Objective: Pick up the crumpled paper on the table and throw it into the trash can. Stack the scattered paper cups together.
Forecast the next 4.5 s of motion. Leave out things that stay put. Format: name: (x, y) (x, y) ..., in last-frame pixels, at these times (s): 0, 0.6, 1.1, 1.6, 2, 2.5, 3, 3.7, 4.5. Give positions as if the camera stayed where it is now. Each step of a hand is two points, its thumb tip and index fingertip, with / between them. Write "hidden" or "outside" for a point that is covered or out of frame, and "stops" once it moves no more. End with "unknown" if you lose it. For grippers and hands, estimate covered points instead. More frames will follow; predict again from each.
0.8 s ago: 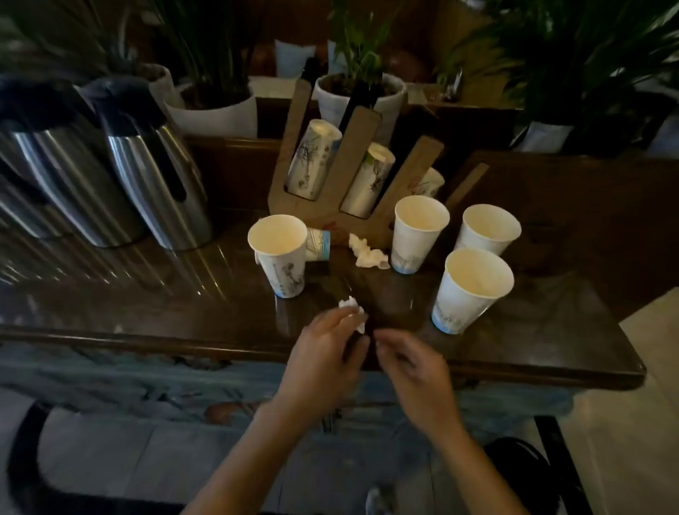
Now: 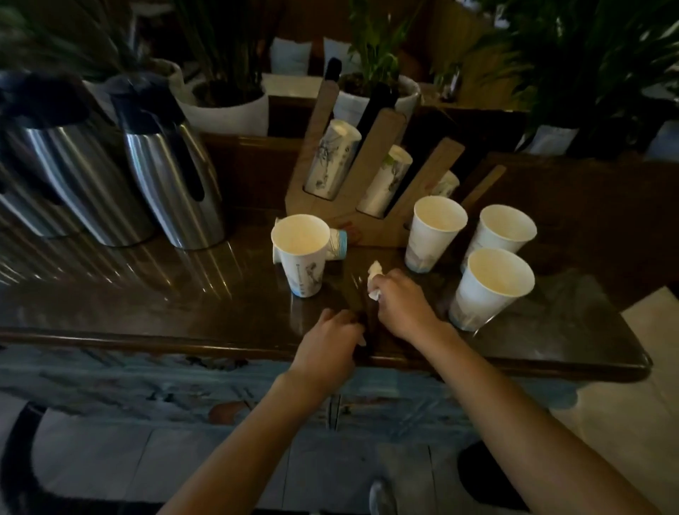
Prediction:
crumpled white paper: (442, 378) (489, 430) (592, 464) (523, 466) (516, 451) hidden hidden hidden hidden
crumpled white paper: (375, 279) (515, 446) (606, 488) (528, 480) (526, 461) hidden hidden hidden hidden
white paper cup with ink drawing: (302, 255) (302, 255) (302, 255) (302, 255) (302, 255) (302, 255) (302, 255) (299, 254) (349, 252)
white paper cup with blue base: (331, 244) (331, 244) (331, 244) (331, 244) (331, 244) (331, 244) (331, 244) (331, 237) (378, 167)
left hand: (354, 345)/(368, 332) (463, 421)/(476, 423) (559, 464)/(556, 472) (508, 484)/(506, 479) (506, 511)/(495, 501) unknown
right hand: (380, 306)/(370, 291) (497, 453)/(494, 446) (584, 502)/(575, 499) (511, 494)/(510, 482) outside/(515, 514) outside (419, 487)/(413, 477) (317, 244)/(314, 205) (355, 190)/(413, 116)

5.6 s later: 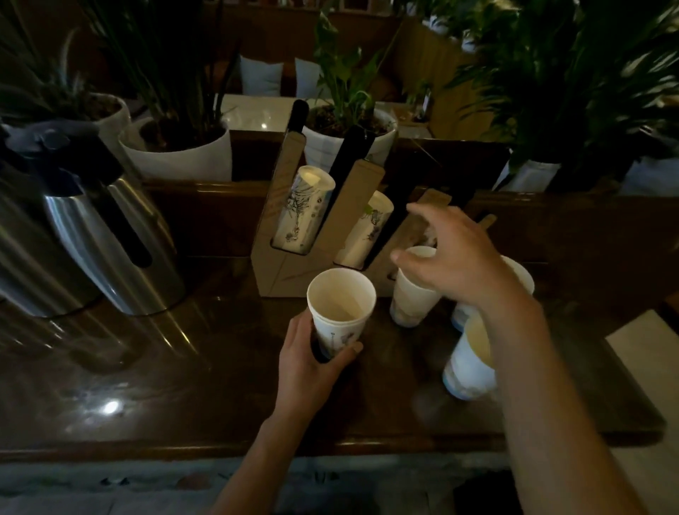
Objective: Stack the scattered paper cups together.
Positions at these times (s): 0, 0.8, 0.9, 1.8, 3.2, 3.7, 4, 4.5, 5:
white paper cup with ink drawing: (339, 324) (336, 317) (337, 316) (361, 317) (359, 320) (360, 322) (361, 326) (365, 331) (307, 272)
white paper cup with blue base: (415, 289) (413, 268) (411, 229) (382, 301) hidden hidden hidden hidden hidden
white paper cup with blue base: (471, 361) (471, 361) (471, 361) (471, 361) (394, 302) (394, 298) (392, 311) hidden hidden
white paper cup with blue base: (507, 285) (507, 285) (507, 285) (507, 285) (507, 285) (498, 278) (455, 259) (390, 304) hidden
left hand: (359, 348)/(324, 307) (359, 349)/(325, 306) (358, 350)/(325, 307) (396, 359)/(357, 313) (405, 365)/(366, 316) (406, 363)/(368, 314) (406, 365)/(368, 317) (406, 362)/(367, 312) (357, 341)/(353, 315)
right hand: (391, 250)/(408, 196) (385, 255)/(398, 201) (382, 213)/(400, 151) (479, 348)/(443, 267) (430, 272)/(425, 229) (480, 252)/(478, 211) (419, 206)/(433, 191) (337, 293)/(400, 287) (375, 311)/(372, 287)

